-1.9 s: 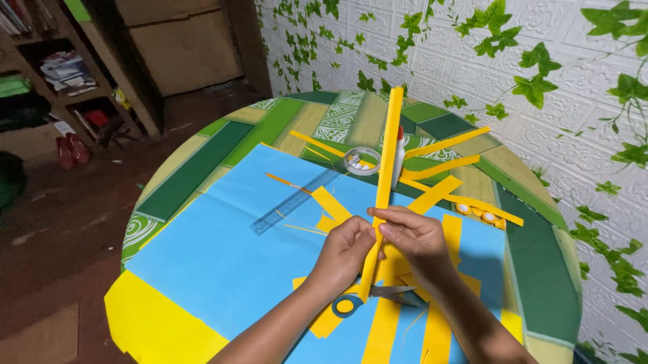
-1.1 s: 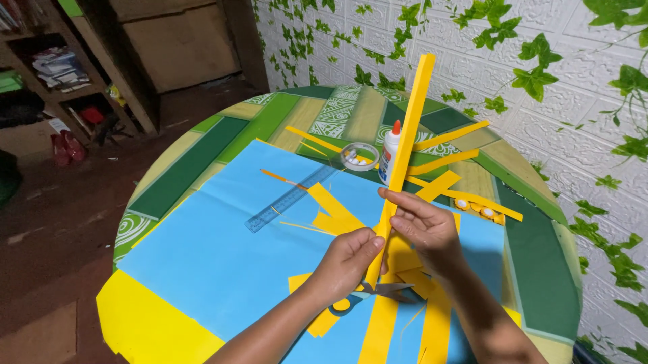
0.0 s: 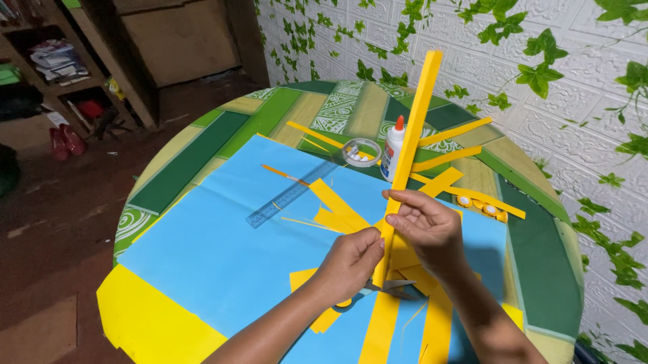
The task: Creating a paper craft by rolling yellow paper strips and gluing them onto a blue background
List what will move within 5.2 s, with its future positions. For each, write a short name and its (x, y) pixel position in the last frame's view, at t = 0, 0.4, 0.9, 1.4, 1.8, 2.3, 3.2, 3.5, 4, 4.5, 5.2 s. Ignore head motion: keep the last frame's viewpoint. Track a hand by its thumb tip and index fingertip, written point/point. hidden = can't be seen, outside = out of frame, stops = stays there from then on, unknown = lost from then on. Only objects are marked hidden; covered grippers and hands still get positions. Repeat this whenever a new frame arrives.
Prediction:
long folded yellow paper strip: (403, 170) (398, 167) (399, 167) (401, 164) (393, 168) (396, 167) (411, 157) (430, 156) (442, 159) (441, 158) (451, 156)
left hand: (383, 241)/(368, 259) (384, 236)/(384, 261) (381, 240)/(378, 263) (383, 240)/(367, 259) (379, 236)/(362, 255) (377, 243)/(375, 256) (371, 225)/(381, 250) (375, 234)/(376, 238) stops
right hand: (388, 221)/(391, 196) (392, 223)/(389, 194) (389, 226)/(388, 194) (391, 227)/(388, 196) (384, 227)/(384, 191) (386, 224)/(389, 188) (390, 221)/(393, 197) (390, 216)/(397, 195) (380, 222)/(387, 210) (378, 221)/(386, 210) (389, 211)/(397, 200)

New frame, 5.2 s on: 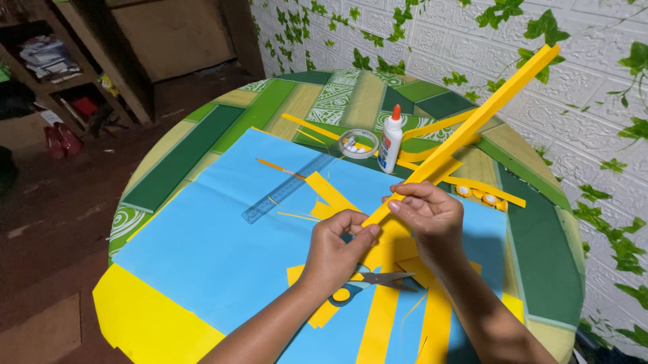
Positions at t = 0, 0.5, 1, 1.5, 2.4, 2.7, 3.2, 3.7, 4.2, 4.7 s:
long folded yellow paper strip: (450, 146) (448, 148) (429, 146) (403, 148) (410, 185) (375, 204) (383, 208) (385, 209) (377, 215) (382, 228)
left hand: (376, 228)/(375, 227) (375, 227)/(376, 228) (376, 233)/(378, 241) (379, 236)/(380, 245) (394, 258)/(371, 265) (379, 227)/(377, 240) (381, 231)/(382, 247) (382, 232)/(383, 247) (380, 227)/(383, 247) (383, 236)/(380, 259)
right hand: (387, 203)/(396, 191) (389, 204)/(397, 191) (383, 209)/(389, 192) (384, 210)/(390, 191) (411, 193)/(409, 182) (383, 210)/(392, 205) (384, 208)/(405, 205) (383, 209)/(409, 208) (371, 217)/(398, 214) (391, 204)/(414, 207)

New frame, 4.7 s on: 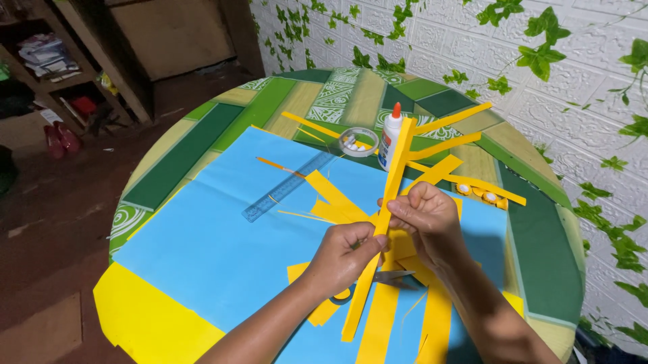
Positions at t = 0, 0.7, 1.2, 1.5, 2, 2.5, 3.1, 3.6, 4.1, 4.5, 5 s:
long folded yellow paper strip: (382, 226) (386, 232) (392, 243) (391, 243) (372, 265) (372, 268) (372, 271) (374, 276) (373, 284) (374, 282) (356, 268)
left hand: (383, 234)/(380, 257) (389, 243)/(362, 259) (395, 252)/(362, 264) (393, 252)/(363, 262) (387, 234)/(358, 252) (385, 232)/(368, 256) (385, 233)/(363, 256) (388, 238)/(359, 257) (391, 244)/(363, 261) (393, 248)/(368, 266) (374, 219)/(375, 240)
right hand: (391, 202)/(414, 205) (403, 195)/(424, 199) (421, 183)/(441, 190) (421, 183)/(441, 188) (391, 202)/(414, 204) (389, 203)/(414, 205) (389, 204)/(413, 204) (398, 197)/(424, 201) (409, 189)/(430, 193) (451, 172)/(470, 176) (372, 212)/(372, 199)

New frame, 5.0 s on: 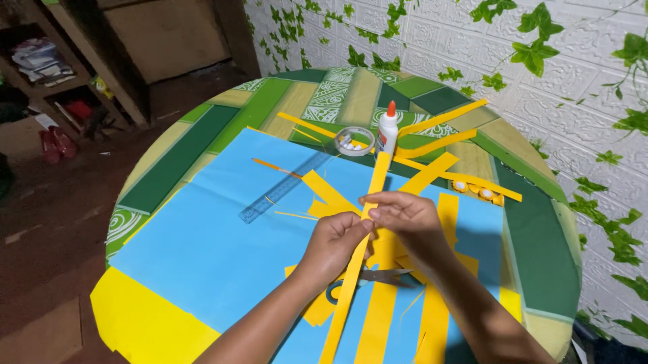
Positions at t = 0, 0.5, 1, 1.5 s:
long folded yellow paper strip: (353, 268) (397, 216) (443, 178) (490, 182)
left hand: (370, 219)/(372, 239) (374, 242)/(377, 242) (355, 223)/(359, 226) (340, 291)/(340, 285)
right hand: (368, 211)/(368, 198) (455, 168)/(465, 154) (377, 209)/(378, 195) (403, 187)/(408, 172)

